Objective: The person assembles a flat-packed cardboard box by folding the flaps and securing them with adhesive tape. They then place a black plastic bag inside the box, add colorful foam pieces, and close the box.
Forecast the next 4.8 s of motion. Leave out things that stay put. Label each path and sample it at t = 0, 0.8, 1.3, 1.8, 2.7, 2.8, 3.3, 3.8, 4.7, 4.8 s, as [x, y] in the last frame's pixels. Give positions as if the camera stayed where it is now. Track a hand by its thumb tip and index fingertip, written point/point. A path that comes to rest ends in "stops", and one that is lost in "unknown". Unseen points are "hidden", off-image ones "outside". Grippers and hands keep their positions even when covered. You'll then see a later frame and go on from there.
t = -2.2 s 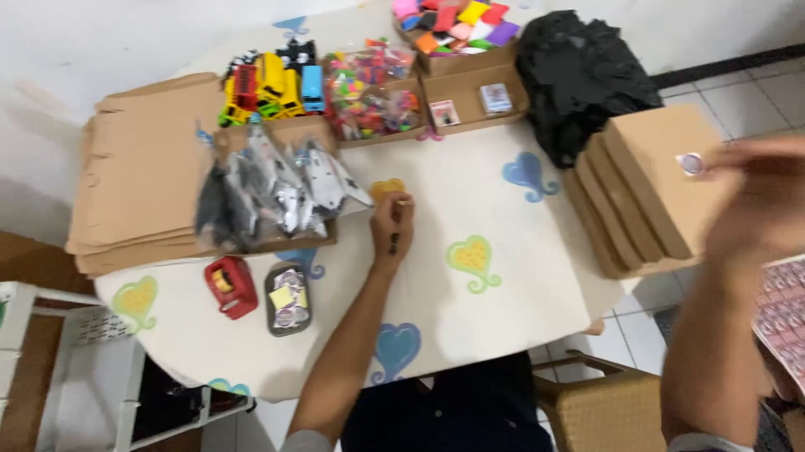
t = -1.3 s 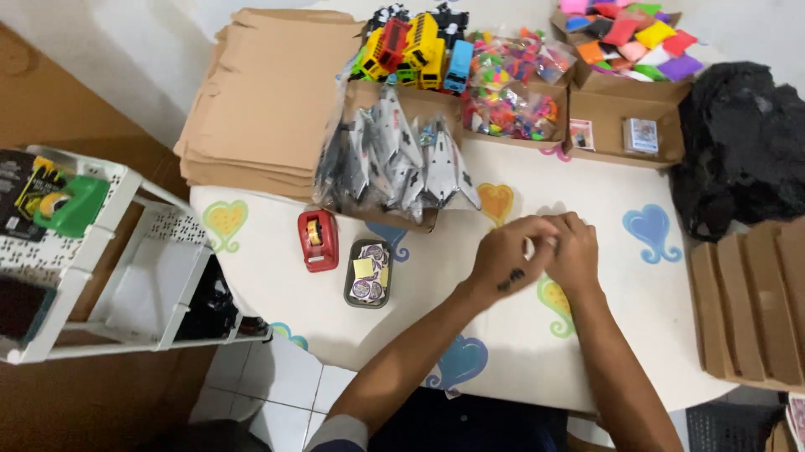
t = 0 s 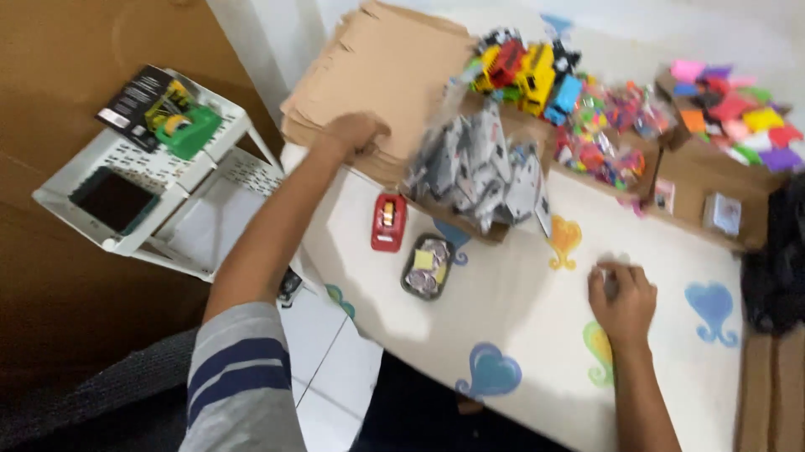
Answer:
flat die-cut cardboard box blank: [377, 82] [382, 73] [387, 67] [457, 140] [633, 320] [635, 320] [633, 319] [637, 323] [610, 313] [610, 315]
left hand: [373, 157]/[388, 140] [380, 138]/[378, 143] [373, 119]/[382, 117] unknown
right hand: [595, 273]/[601, 268] [600, 271]/[606, 264] [600, 270]/[605, 263] [593, 269]/[598, 264] [672, 335]/[709, 311] [635, 322]/[665, 296] [652, 282]/[669, 262] [653, 240]/[650, 227] [647, 268]/[665, 250] [660, 269]/[687, 259]

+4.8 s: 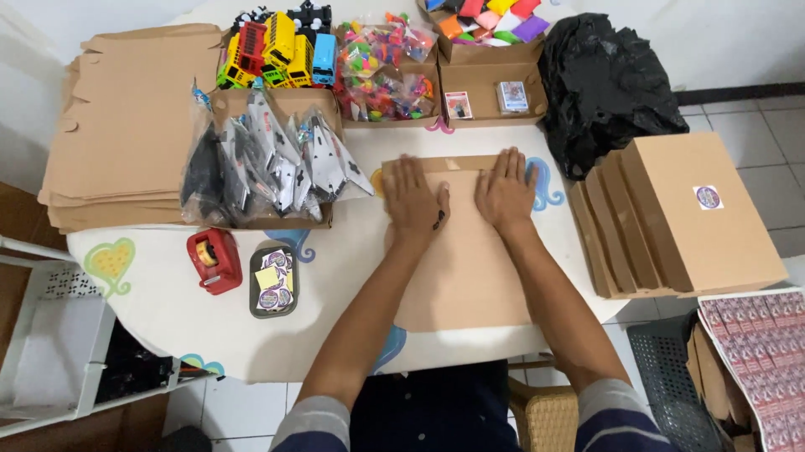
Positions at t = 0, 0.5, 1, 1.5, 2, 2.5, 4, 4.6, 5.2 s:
left hand: [446, 183]/[417, 158] [451, 189]/[435, 160] [427, 188]/[387, 154] [410, 174]/[390, 141] [427, 176]/[414, 147] [427, 177]/[412, 149] [428, 182]/[401, 142] [432, 176]/[406, 139] [471, 183]/[476, 183]
right hand: [482, 172]/[502, 151] [468, 181]/[468, 156] [486, 173]/[524, 154] [491, 165]/[512, 139] [472, 167]/[485, 139] [472, 167]/[494, 134] [493, 141]/[505, 143] [509, 137]/[507, 144] [486, 175]/[477, 175]

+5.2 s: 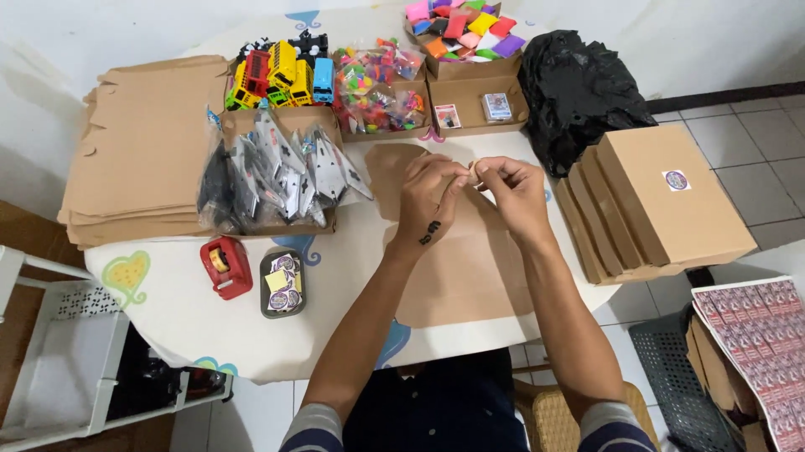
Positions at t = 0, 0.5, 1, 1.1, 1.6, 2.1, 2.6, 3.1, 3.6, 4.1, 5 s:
flat die-cut cardboard box blank: [455, 236] [487, 243] [759, 278] outside outside outside [798, 346] stops
flat die-cut cardboard box blank: [148, 141] [148, 141] [148, 141] [148, 141] [148, 141] [148, 141] [148, 141] [148, 141] [148, 141] [175, 108] [165, 127]
left hand: [464, 174]/[468, 174] [480, 169]/[482, 169] [464, 203]/[417, 120] [499, 221]/[473, 140] [474, 230]/[472, 220] [463, 241]/[461, 233] [486, 273]/[490, 258] [451, 281]/[454, 252] [100, 176]/[109, 166] [197, 184]/[208, 169] [240, 190]/[215, 172]
right hand: [477, 167]/[469, 168] [476, 195]/[482, 169] outside/[799, 288] outside outside outside [572, 326]/[581, 315] [485, 380]/[497, 391] [415, 305]/[407, 299] [436, 275]/[431, 274] [429, 270]/[427, 273]

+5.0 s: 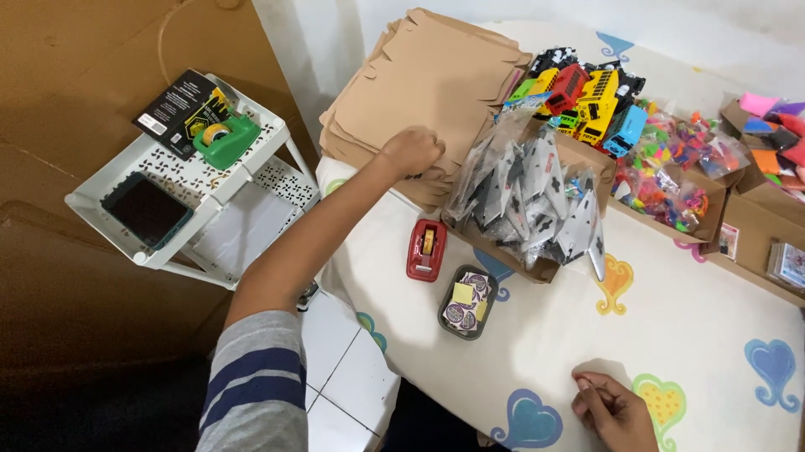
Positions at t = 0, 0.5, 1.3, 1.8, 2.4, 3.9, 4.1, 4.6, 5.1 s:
flat die-cut cardboard box blank: [425, 90] [438, 80] [668, 349] [672, 391] [656, 387] [640, 385] [642, 383] [649, 386] [631, 374]
left hand: [441, 176]/[432, 149] [420, 95]/[430, 116] outside [619, 416]/[631, 402] [644, 316]/[655, 293] [665, 330]/[671, 291] [650, 319]/[634, 270] [661, 330]/[650, 273] [647, 329]/[665, 292]
right hand: [582, 382]/[573, 380] [584, 382]/[572, 379] outside/[702, 412] [730, 448]/[738, 436] [742, 441]/[748, 423] [686, 337]/[707, 318] [689, 336]/[742, 330] [699, 340]/[775, 341] [700, 344]/[746, 352]

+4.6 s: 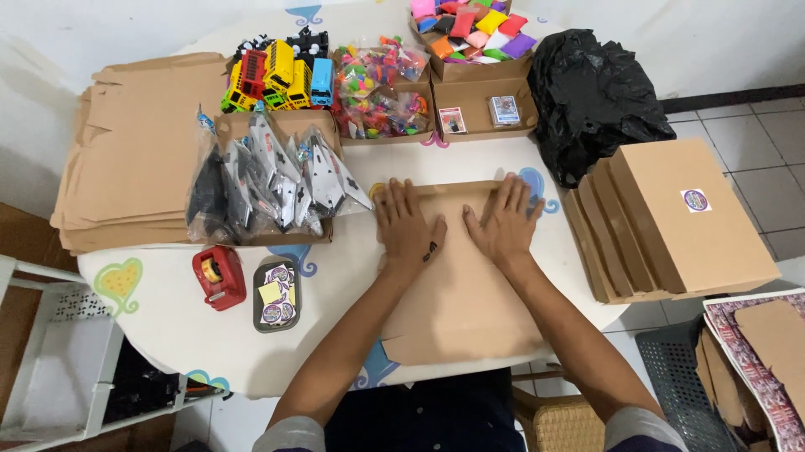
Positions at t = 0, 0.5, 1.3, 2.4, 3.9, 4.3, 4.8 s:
left hand: [442, 219]/[408, 183] [442, 224]/[438, 188] [453, 218]/[456, 185] [463, 225]/[455, 186] [402, 225]/[378, 197] [411, 228]/[404, 219] [420, 262]/[404, 225]
right hand: [465, 210]/[508, 178] [478, 210]/[507, 196] [460, 246]/[486, 219] [467, 243]/[491, 222] [426, 217]/[428, 194] [429, 217]/[430, 195] [408, 220]/[389, 201]

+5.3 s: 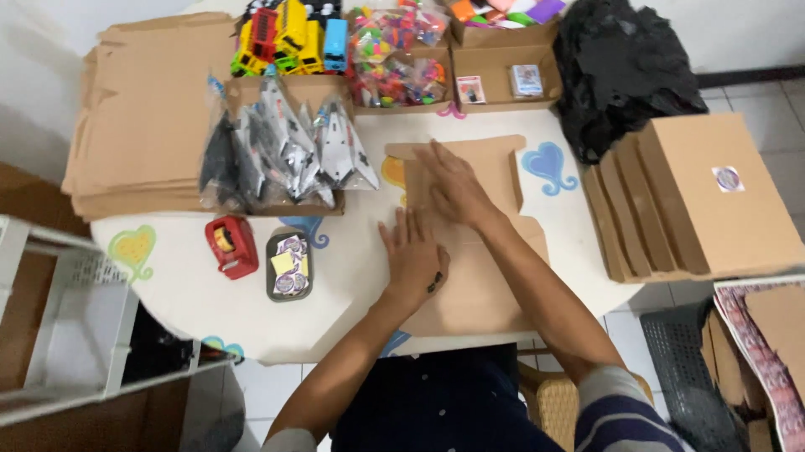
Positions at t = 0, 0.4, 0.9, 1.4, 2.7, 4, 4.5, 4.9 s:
flat die-cut cardboard box blank: [464, 234] [467, 239] [466, 238] [463, 239] [460, 213] stops
left hand: [438, 250]/[420, 211] [471, 251]/[467, 209] [484, 253]/[472, 214] [459, 263]/[437, 227] [403, 217]/[396, 201] [209, 261]/[218, 267] [218, 254]/[231, 262] [225, 263]/[233, 266]
right hand: [438, 192]/[422, 161] [532, 239]/[559, 210] [494, 254]/[505, 232] [496, 247]/[514, 227] [427, 229]/[428, 204] stops

